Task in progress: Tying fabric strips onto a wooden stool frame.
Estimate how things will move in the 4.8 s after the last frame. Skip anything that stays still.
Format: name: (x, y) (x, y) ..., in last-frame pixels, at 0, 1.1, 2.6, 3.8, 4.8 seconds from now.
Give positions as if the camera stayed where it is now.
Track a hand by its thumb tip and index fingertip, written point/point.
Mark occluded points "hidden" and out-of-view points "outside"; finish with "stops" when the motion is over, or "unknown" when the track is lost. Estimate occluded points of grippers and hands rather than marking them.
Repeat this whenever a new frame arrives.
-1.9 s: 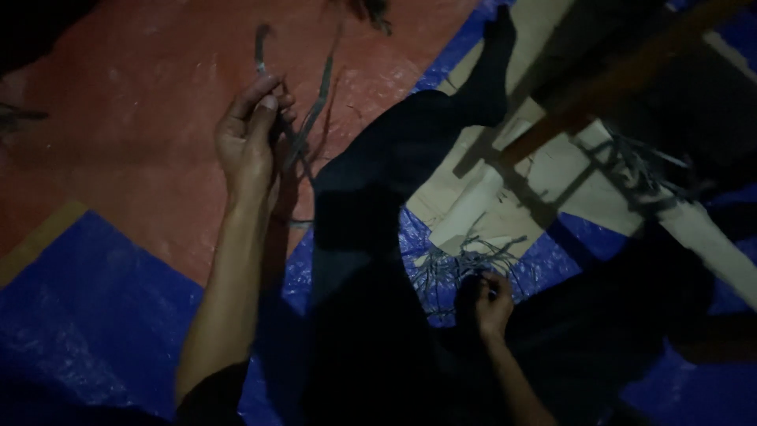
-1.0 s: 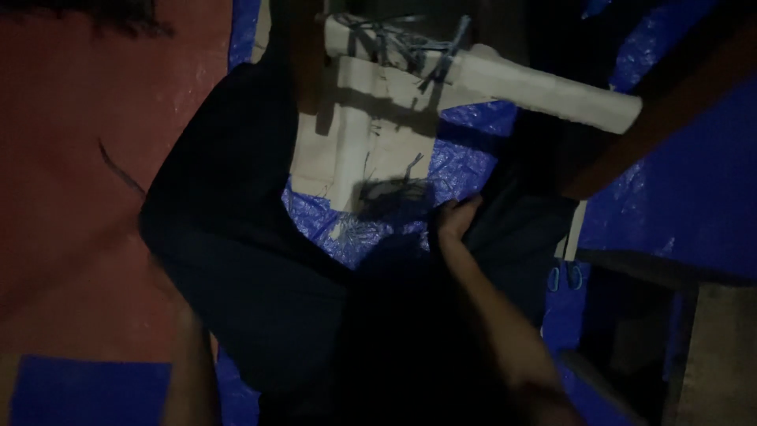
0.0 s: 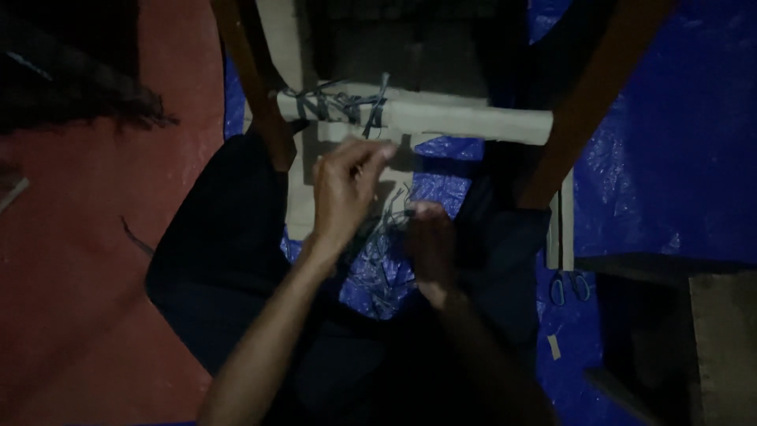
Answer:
grey fabric strip: (405, 215) (410, 163) (412, 136) (406, 127) (413, 125)
left hand: (386, 154)/(390, 147) (430, 65)/(412, 68) (423, 103)/(405, 106) (405, 148)/(402, 164) (394, 140)/(388, 142)
right hand: (445, 188)/(441, 188) (399, 192)/(385, 192) (435, 169)/(435, 154) (383, 222)/(376, 221) (428, 88)/(425, 83)

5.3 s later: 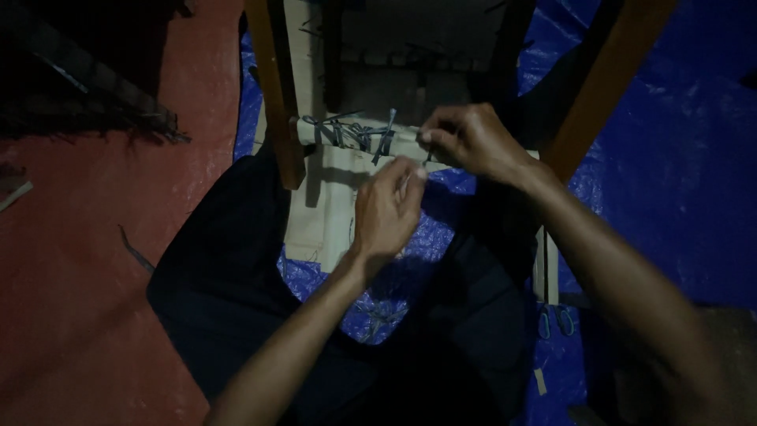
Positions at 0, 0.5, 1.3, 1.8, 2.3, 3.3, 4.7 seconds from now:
left hand: (417, 168)/(419, 176) (392, 112)/(404, 130) (422, 130)/(424, 159) (410, 161)/(414, 165) (409, 166)/(409, 170) (437, 141)/(428, 148) (425, 130)/(434, 121)
right hand: (428, 137)/(427, 138) (440, 145)/(437, 150) (455, 137)/(448, 138) (459, 121)/(460, 118) (441, 112)/(446, 112) (434, 133)/(439, 144) (442, 136)/(449, 126)

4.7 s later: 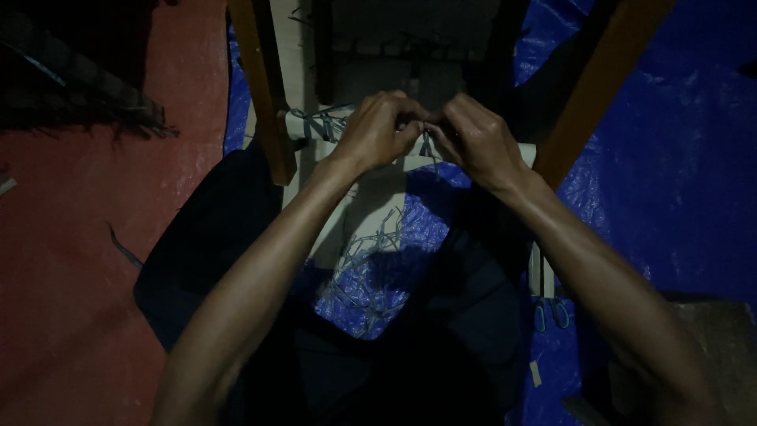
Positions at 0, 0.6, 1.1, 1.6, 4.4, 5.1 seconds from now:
grey fabric strip: (426, 133) (426, 137) (426, 138) (426, 141) (438, 150) (438, 150)
grey fabric strip: hidden hidden hidden hidden (412, 241) (437, 192)
left hand: (416, 123)/(426, 114) (416, 121)/(422, 115) (415, 123)/(420, 118) (408, 122)/(408, 118) outside (442, 122)/(438, 122)
right hand: (433, 129)/(440, 119) (435, 131)/(442, 120) (432, 130)/(434, 120) (437, 150)/(443, 142) (431, 263)/(423, 238) (453, 175)/(448, 172)

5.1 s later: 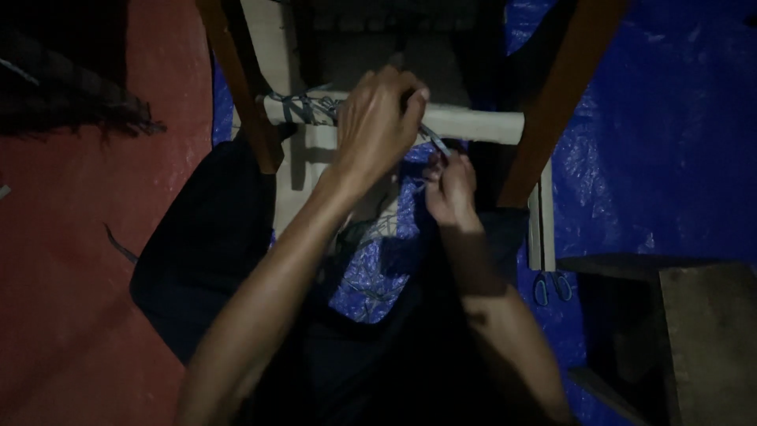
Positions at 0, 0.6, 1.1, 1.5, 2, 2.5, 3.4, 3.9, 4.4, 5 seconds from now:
grey fabric strip: (431, 169) (439, 109) (443, 126) (444, 105) (445, 93) (445, 92) (437, 115) (432, 114) (433, 121) (439, 121)
left hand: (424, 92)/(421, 92) (446, 75)/(440, 70) (436, 117)/(438, 111) (430, 130)/(430, 125) (433, 106)/(435, 98) (440, 97)/(432, 95) (435, 112)/(429, 109) (426, 130)/(421, 135) (431, 133)/(427, 135) (435, 162)/(439, 160)
right hand: (446, 150)/(441, 147) (438, 153)/(433, 135) (457, 145)/(450, 151) (463, 53)/(465, 58) (450, 40)/(451, 40) (457, 46)/(454, 49) (429, 156)/(419, 163) (424, 163)/(420, 153) (451, 128)/(444, 106) (447, 101)/(442, 96)

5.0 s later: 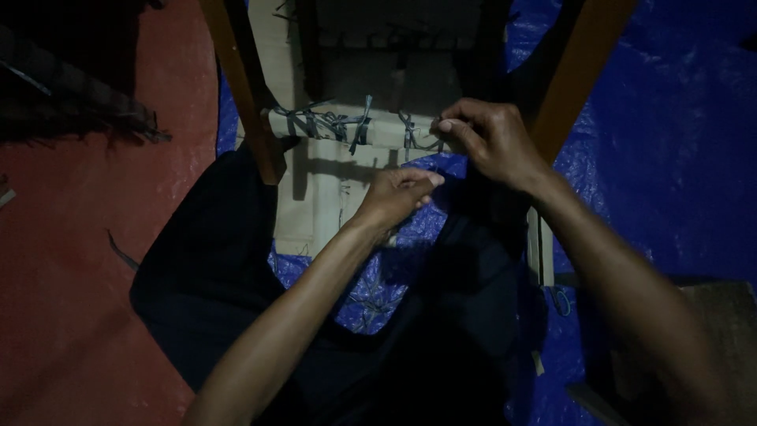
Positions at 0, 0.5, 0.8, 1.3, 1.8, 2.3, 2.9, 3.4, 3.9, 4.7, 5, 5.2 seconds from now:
grey fabric strip: hidden hidden hidden hidden hidden hidden hidden hidden (379, 243) (427, 228) (416, 188) (418, 178)
left hand: (435, 182)/(439, 180) (428, 114)/(425, 118) (417, 116)/(419, 119) (418, 156)/(425, 153) (437, 154)/(452, 151) (402, 174)/(414, 168) (332, 252)/(331, 249) (354, 274)/(352, 266) (358, 269)/(352, 261) (365, 222)/(367, 221) (438, 105)/(435, 86) (454, 115)/(436, 89)
right hand: (447, 125)/(442, 120) (441, 140)/(441, 134) (443, 131)/(440, 126) (446, 109)/(445, 111) (457, 96)/(454, 101) (447, 196)/(450, 192) (422, 220)/(437, 202) (439, 262)/(436, 254) (418, 253)/(414, 247) (450, 183)/(444, 183) (446, 149)/(440, 141) (454, 128)/(444, 131)

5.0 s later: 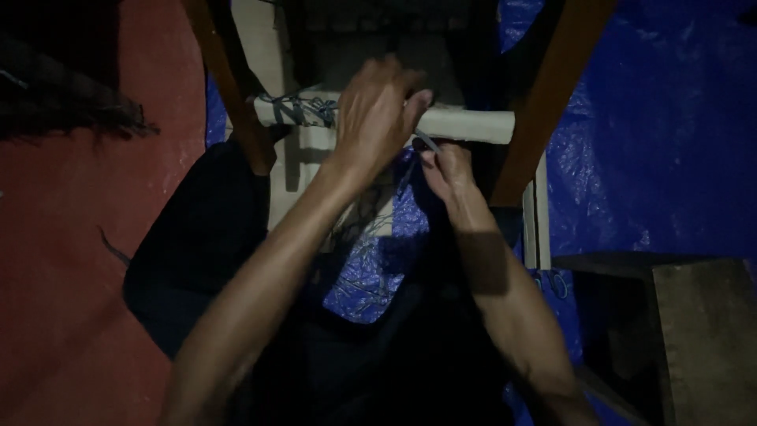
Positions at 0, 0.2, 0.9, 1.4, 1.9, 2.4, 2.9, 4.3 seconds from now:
grey fabric strip: (408, 174) (409, 164) (423, 158) (429, 85) (426, 108) (424, 111) (417, 123) (420, 111)
left hand: (423, 87)/(420, 68) (441, 98)/(423, 72) (422, 127)/(423, 120) (426, 138)/(410, 133) (432, 127)/(427, 105) (431, 116)/(428, 99) (420, 136)/(406, 135) (401, 153)/(386, 137)
right hand: (438, 134)/(431, 126) (444, 112)/(434, 115) (431, 201)/(412, 213) (445, 11)/(432, 26) (448, 11)/(439, 4) (413, 141)/(416, 122) (410, 173)/(399, 183) (427, 91)/(429, 88)

